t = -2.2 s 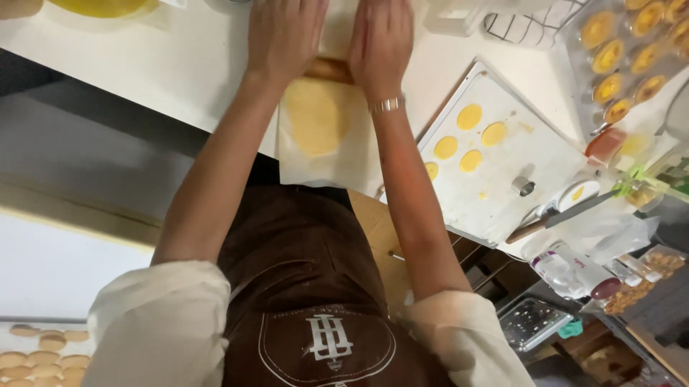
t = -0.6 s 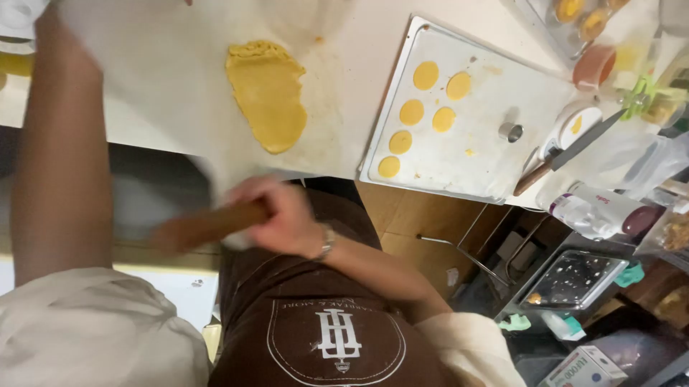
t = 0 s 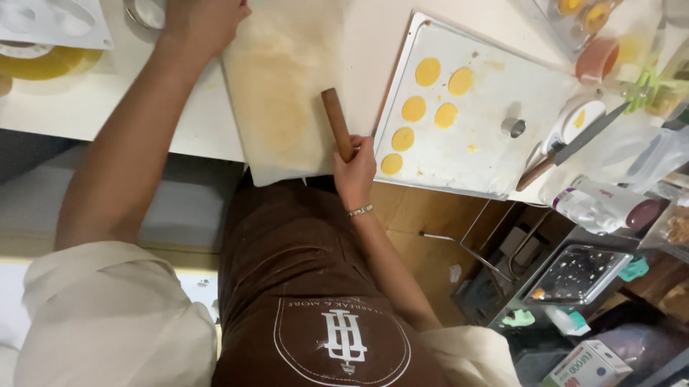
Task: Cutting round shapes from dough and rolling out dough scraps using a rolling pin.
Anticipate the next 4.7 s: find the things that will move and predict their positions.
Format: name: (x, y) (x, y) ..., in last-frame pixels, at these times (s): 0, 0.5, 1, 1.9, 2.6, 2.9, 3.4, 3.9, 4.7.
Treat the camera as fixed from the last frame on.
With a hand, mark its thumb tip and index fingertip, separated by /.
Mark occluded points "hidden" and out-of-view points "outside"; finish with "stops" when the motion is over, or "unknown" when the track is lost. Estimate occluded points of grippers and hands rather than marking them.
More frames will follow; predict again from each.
wooden rolling pin: (339, 129) (348, 135) (344, 12) (261, 112) (277, 108) (291, 120) (284, 66) (263, 117) (246, 98)
folded parchment paper: (289, 91) (289, 96) (275, 72) (274, 80) stops
left hand: (249, 15)/(237, 11) (251, 38)/(234, 20) (221, 121)/(210, 125) (243, 89)/(206, 52) (260, 126)/(256, 99) (289, 128)/(275, 93) (270, 34)/outside (249, 130)/(243, 103) (233, 95)/(227, 65)
right hand: (339, 149)/(356, 142) (344, 152)/(367, 148) (358, 44)/(371, 22) (264, 90)/(273, 39) (303, 119)/(287, 100) (304, 124)/(306, 87) (297, 20)/outside (282, 118)/(274, 94) (252, 117)/(257, 88)

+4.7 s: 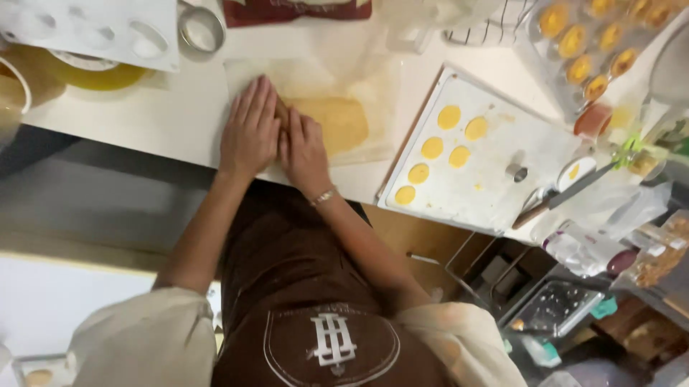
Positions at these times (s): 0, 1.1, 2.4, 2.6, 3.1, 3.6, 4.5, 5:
wooden rolling pin: (282, 115) (335, 159) (334, 124) (341, 107) (343, 95) (322, 83) (295, 93) (307, 131)
left hand: (271, 111)/(270, 84) (314, 166)/(326, 148) (351, 82)/(349, 49) (366, 58)/(354, 55) (320, 102)/(328, 86) (310, 102)/(307, 75) (284, 93)/(282, 78) (306, 141)/(289, 105)
right hand: (284, 133)/(293, 106) (349, 167)/(344, 151) (343, 112)/(377, 86) (367, 88)/(395, 64) (365, 102)/(364, 82) (342, 68)/(338, 52) (311, 93)/(315, 75) (312, 133)/(327, 97)

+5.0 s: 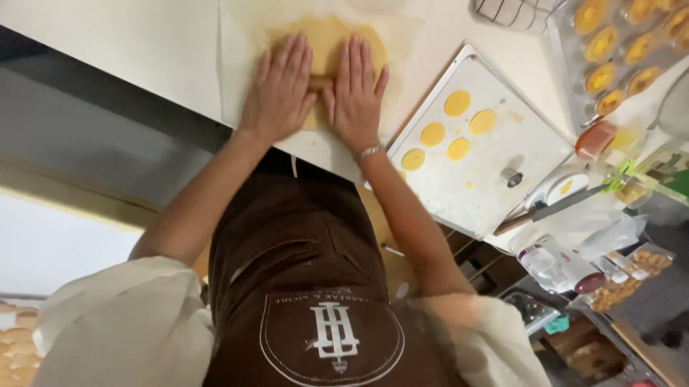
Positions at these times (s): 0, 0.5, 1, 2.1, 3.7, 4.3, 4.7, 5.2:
wooden rolling pin: (320, 83) (321, 101) (354, 98) (329, 97) (322, 55) (323, 44) (367, 68) (320, 73)
left hand: (317, 94)/(305, 48) (302, 121)/(307, 89) (358, 130)/(350, 123) (340, 112)/(322, 104) (329, 70)/(303, 51) (339, 47)/(294, 16) (398, 88)/(364, 57) (325, 114)/(314, 78)
right hand: (325, 86)/(348, 47) (342, 117)/(349, 83) (374, 102)/(351, 83) (328, 81)/(301, 40) (269, 0)/outside (299, 20)/outside (372, 58)/(348, 22) (339, 62)/(321, 49)

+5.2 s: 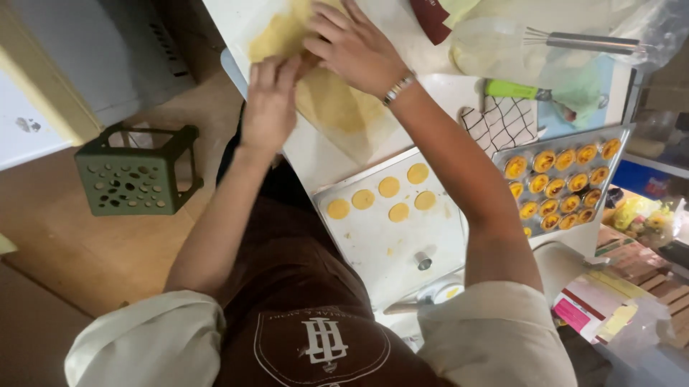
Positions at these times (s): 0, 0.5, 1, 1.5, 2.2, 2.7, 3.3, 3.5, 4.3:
wooden rolling pin: (308, 61) (297, 66) (324, 86) (288, 67) (340, 118) (348, 115) (327, 141) (313, 150) (335, 101)
left hand: (291, 100)/(302, 62) (304, 79)/(279, 39) (315, 116)/(311, 84) (299, 80)/(282, 54) (358, 156)/(343, 117) (349, 153)/(334, 115) (296, 132)/(316, 116) (286, 146)/(302, 137) (338, 86)/(346, 47)
right hand: (328, 63)/(320, 42) (287, 44)/(281, 1) (328, 83)/(320, 41) (290, 69)/(281, 27) (360, 138)/(354, 103) (361, 120)/(359, 85) (337, 159)/(347, 141) (321, 167)/(333, 156) (363, 95)/(390, 81)

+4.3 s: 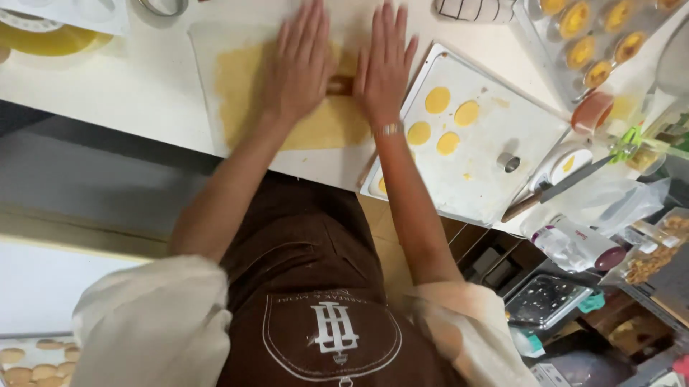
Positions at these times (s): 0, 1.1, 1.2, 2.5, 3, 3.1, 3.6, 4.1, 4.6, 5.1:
wooden rolling pin: (339, 85) (332, 90) (337, 147) (270, 139) (267, 76) (268, 85) (284, 92) (348, 86) (324, 84) (334, 101)
left hand: (332, 69)/(316, 25) (308, 99)/(309, 78) (312, 148)/(316, 131) (264, 150)/(255, 120) (248, 51)/(231, 12) (253, 82)/(245, 53) (286, 100)/(268, 50) (376, 111)/(383, 70) (287, 113)/(265, 71) (260, 133)/(238, 100)
right hand: (365, 57)/(383, 21) (360, 108)/(360, 88) (361, 152)/(359, 135) (285, 147)/(280, 114) (286, 56)/(292, 30) (280, 98)/(282, 68) (296, 115)/(300, 100) (380, 117)/(381, 111) (318, 104)/(335, 73) (344, 110)/(349, 90)

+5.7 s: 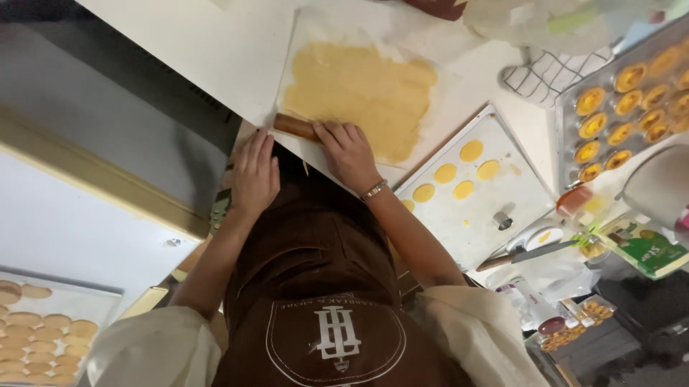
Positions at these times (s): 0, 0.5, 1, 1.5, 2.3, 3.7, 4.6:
wooden rolling pin: (309, 131) (297, 152) (336, 135) (298, 137) (315, 96) (292, 147) (291, 144)
left hand: (279, 159)/(269, 133) (267, 125)/(265, 117) (275, 131)/(265, 131) (287, 162)/(284, 134) (307, 117)/(298, 72) (274, 155)/(284, 138) (268, 150)/(274, 127)
right hand: (325, 147)/(313, 123) (321, 165)/(310, 143) (344, 152)/(350, 132) (302, 146)/(320, 109) (319, 109)/(348, 72) (303, 157)/(302, 136) (309, 159)/(312, 136)

